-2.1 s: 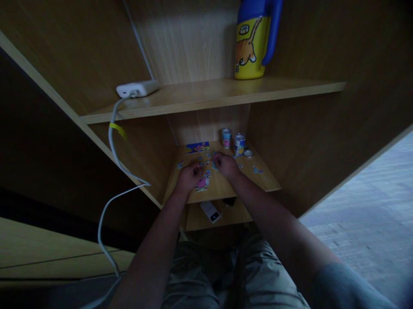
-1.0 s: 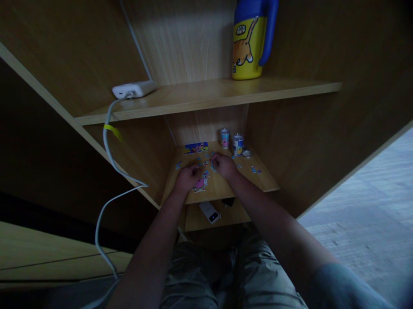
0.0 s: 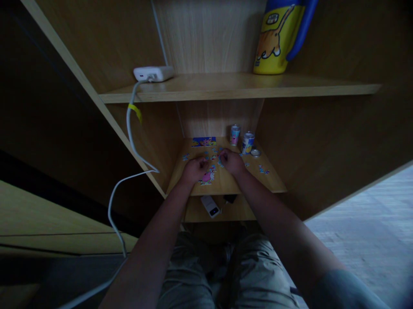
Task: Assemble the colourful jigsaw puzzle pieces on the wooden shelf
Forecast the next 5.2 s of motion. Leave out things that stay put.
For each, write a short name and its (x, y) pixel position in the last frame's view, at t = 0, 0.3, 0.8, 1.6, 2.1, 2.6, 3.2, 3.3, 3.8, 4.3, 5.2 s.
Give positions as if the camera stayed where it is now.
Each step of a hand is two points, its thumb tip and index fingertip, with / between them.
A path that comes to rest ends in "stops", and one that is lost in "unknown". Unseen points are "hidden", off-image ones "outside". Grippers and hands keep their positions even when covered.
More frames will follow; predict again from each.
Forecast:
small pink and white jigsaw piece: (221, 154) (222, 154) (221, 153) (221, 154) (222, 154) (222, 154) (224, 150) (226, 149) (229, 147) (227, 148) (224, 149)
right hand: (222, 156)/(220, 156) (222, 156)/(220, 156) (222, 156)/(220, 157) (221, 157)/(219, 157) (221, 156)/(219, 157) (221, 157)/(219, 158) (223, 153)/(221, 153) (224, 152)/(222, 152) (228, 147)/(229, 144) (224, 150)/(226, 147) (221, 152)/(224, 149)

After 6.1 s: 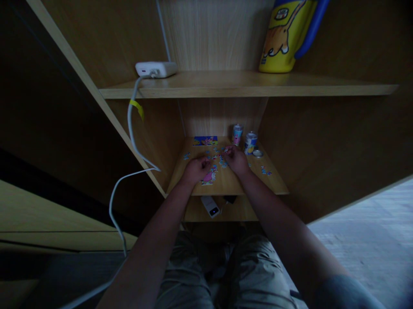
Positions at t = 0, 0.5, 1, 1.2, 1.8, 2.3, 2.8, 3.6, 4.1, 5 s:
right hand: (223, 153)/(225, 149) (223, 153)/(224, 150) (219, 153)/(224, 153) (219, 153)/(224, 152) (222, 155)/(223, 152) (220, 157)/(220, 156) stops

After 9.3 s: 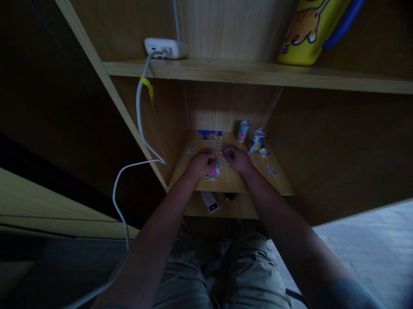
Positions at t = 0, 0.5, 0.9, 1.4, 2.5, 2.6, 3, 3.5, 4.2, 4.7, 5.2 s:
small pink and white jigsaw piece: (228, 152) (232, 147) (232, 146) (228, 150) (221, 156) (221, 156) (226, 151) (227, 151) (222, 160) (222, 158) (226, 155)
right hand: (225, 154)/(224, 154) (229, 148)/(229, 146) (227, 149)/(229, 145) (221, 153)/(225, 150) (217, 160)/(219, 159) (217, 159)/(221, 159) (223, 150)/(221, 152) (224, 149)/(222, 153) (215, 166)/(218, 164) (219, 160)/(218, 164) (222, 159)/(218, 158)

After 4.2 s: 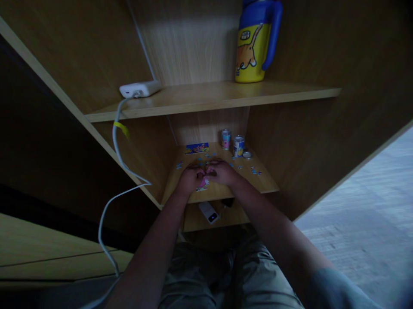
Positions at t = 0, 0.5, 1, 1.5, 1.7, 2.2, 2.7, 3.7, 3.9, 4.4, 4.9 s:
left hand: (201, 174)/(205, 178) (200, 175)/(204, 179) (200, 175)/(204, 179) (200, 175)/(204, 179) (201, 175)/(204, 179) (201, 175)/(204, 179) (195, 169)/(199, 168) (187, 170)/(192, 166) (188, 169)/(191, 166) (191, 168)/(192, 168) (193, 169)/(195, 170)
right hand: (205, 177)/(207, 175) (207, 171)/(208, 175) (210, 169)/(206, 169) (208, 175)/(206, 176) (207, 176)/(206, 177) (208, 177)/(206, 177) (226, 153)/(222, 155) (225, 162)/(224, 169) (227, 166)/(226, 169) (237, 168)/(234, 163) (240, 168)/(238, 165)

